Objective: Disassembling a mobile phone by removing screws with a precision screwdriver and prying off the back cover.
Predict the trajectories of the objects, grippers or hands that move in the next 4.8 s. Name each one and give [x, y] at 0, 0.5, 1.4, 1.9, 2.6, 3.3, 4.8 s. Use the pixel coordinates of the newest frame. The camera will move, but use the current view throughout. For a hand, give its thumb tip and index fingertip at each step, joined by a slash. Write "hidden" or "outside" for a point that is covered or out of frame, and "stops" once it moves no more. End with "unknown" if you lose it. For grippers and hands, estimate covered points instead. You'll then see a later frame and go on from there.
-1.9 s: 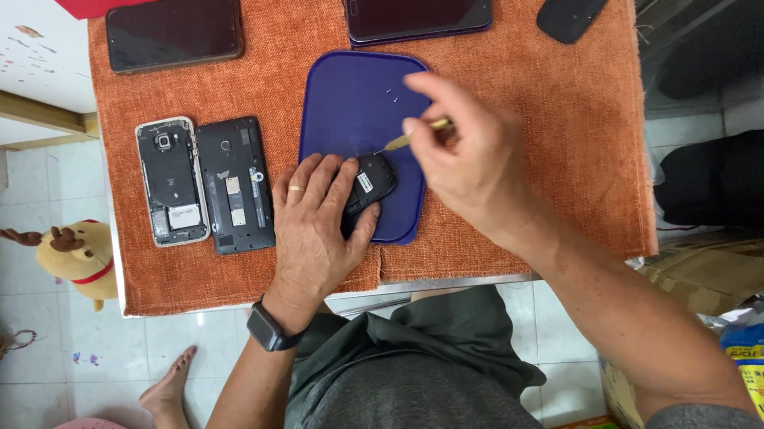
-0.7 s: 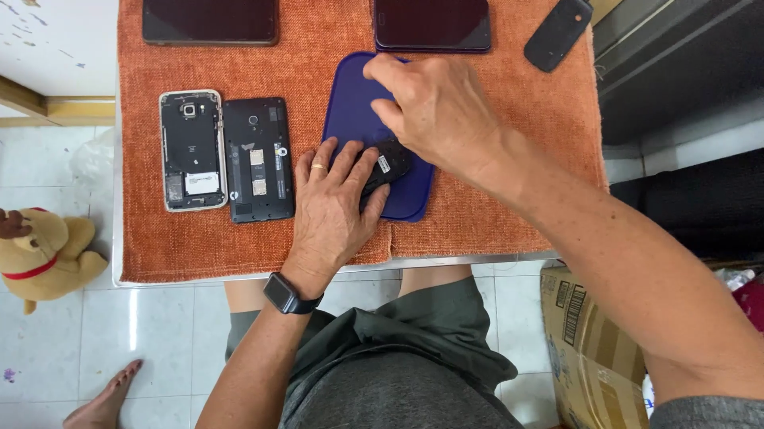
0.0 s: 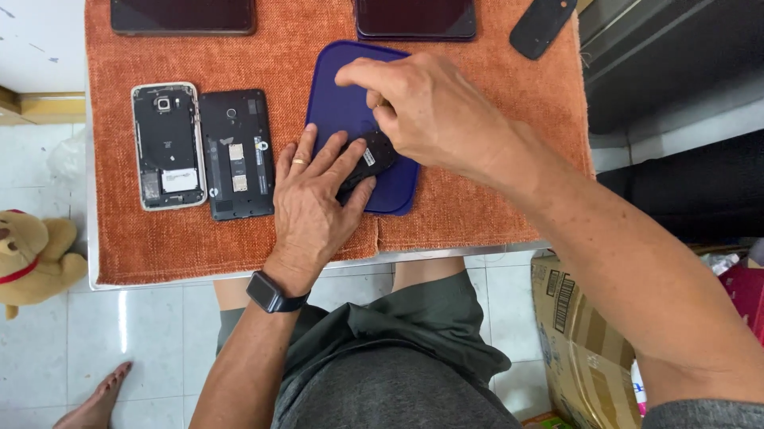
right hand: [379, 98]/[346, 81] [378, 90]/[354, 77] [369, 90]/[343, 75] [370, 86]/[355, 68] [370, 98]/[335, 89] [367, 86]/[351, 66] [372, 82]/[342, 55]

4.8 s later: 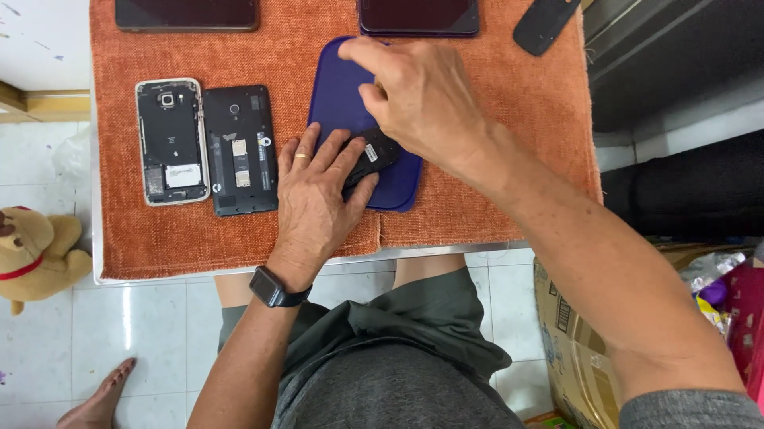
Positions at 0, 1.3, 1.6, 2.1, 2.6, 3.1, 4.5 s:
right hand: [376, 77]/[347, 50] [375, 80]/[346, 56] [378, 81]/[352, 57] [369, 92]/[338, 75] [377, 89]/[344, 69] [374, 85]/[353, 55] [371, 101]/[327, 80]

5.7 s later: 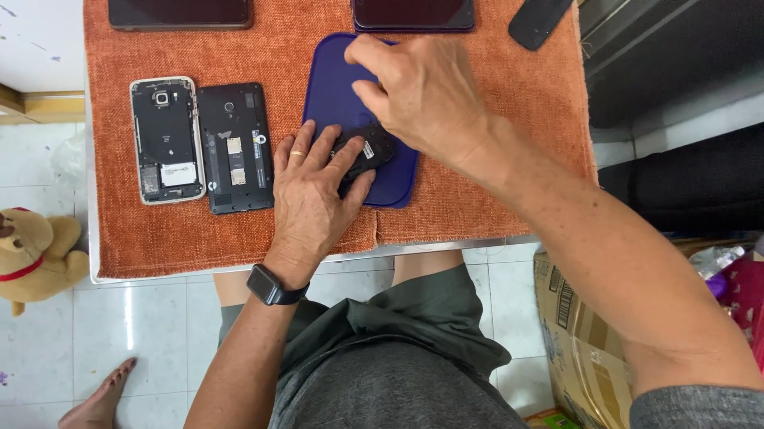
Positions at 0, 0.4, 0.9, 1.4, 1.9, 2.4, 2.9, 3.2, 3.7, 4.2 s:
right hand: [368, 74]/[362, 63] [378, 80]/[342, 48] [370, 84]/[347, 43] [370, 87]/[350, 59] [365, 86]/[356, 61] [378, 89]/[347, 46] [374, 87]/[353, 61] [381, 87]/[350, 56] [387, 85]/[361, 51] [390, 85]/[371, 56]

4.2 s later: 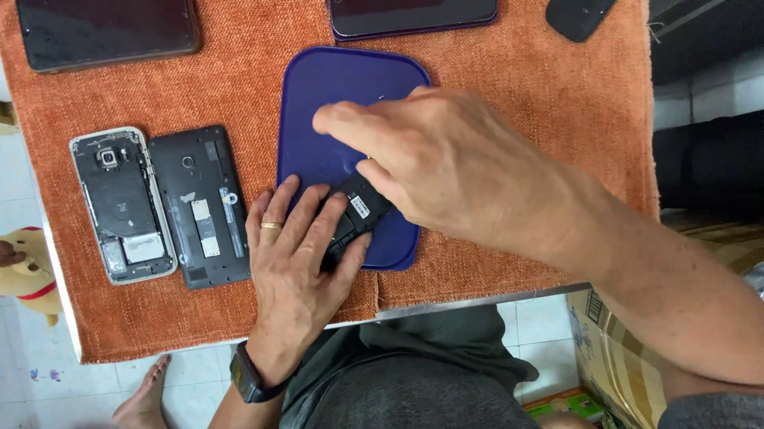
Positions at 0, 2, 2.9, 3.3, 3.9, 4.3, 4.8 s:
small black feature phone: [352, 217] [293, 299] [299, 276] [305, 237] [326, 258] [322, 258] [330, 241]
gold precision screwdriver: hidden hidden [564, 242] [553, 208] [446, 102] [445, 95] [444, 181]
left hand: [368, 237]/[344, 198] [334, 291]/[243, 271] [325, 272]/[286, 246] [318, 238]/[271, 198] [325, 270]/[291, 231] [322, 282]/[294, 242] [366, 308]/[330, 246]

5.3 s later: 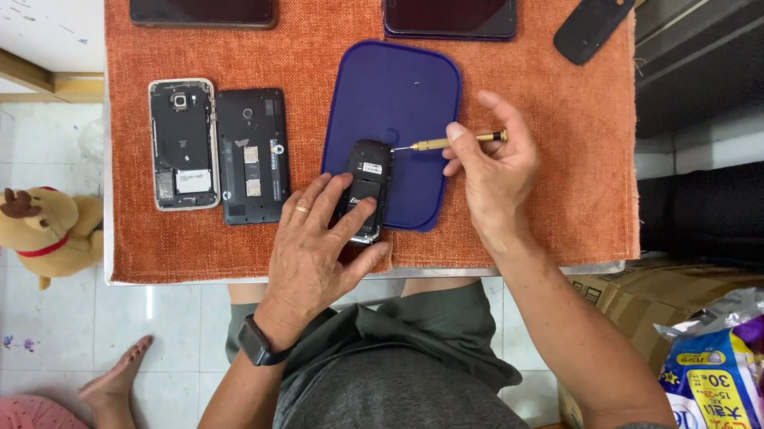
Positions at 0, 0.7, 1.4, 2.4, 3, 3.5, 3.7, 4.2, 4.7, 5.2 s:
left hand: [389, 246]/[373, 203] [387, 245]/[373, 203] [389, 246]/[373, 203] [400, 215]/[365, 159] [402, 217]/[368, 153] [400, 193]/[382, 140] [407, 196]/[382, 144] [397, 193]/[374, 150] [395, 195]/[380, 144] [393, 197]/[381, 140]

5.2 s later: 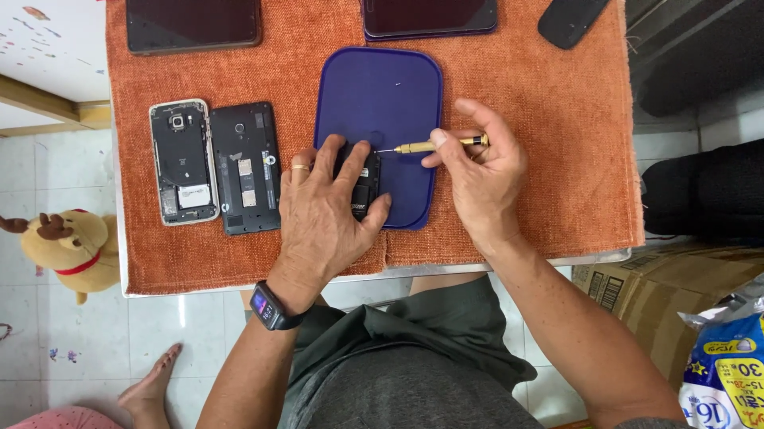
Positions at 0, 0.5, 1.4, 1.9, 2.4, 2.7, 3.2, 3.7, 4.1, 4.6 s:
gold precision screwdriver: [432, 145] [431, 147] [429, 146] [428, 149] [427, 149] [427, 146] [372, 121] [365, 127] [369, 121] hidden
left hand: [383, 201]/[368, 147] [383, 201]/[363, 145] [382, 216]/[346, 165] [382, 217]/[347, 170] [381, 217]/[347, 170] [383, 217]/[348, 170] [376, 218]/[342, 174] [380, 225]/[342, 176] [385, 224]/[350, 181] [380, 254]/[350, 187]
right hand: [439, 136]/[459, 101] [436, 137]/[456, 103] [433, 138]/[450, 105] [434, 140]/[450, 105] [434, 141]/[449, 108] [431, 138]/[439, 106] [371, 122]/[346, 98] [358, 132]/[343, 118] [360, 125]/[332, 104] [376, 125]/[337, 107]

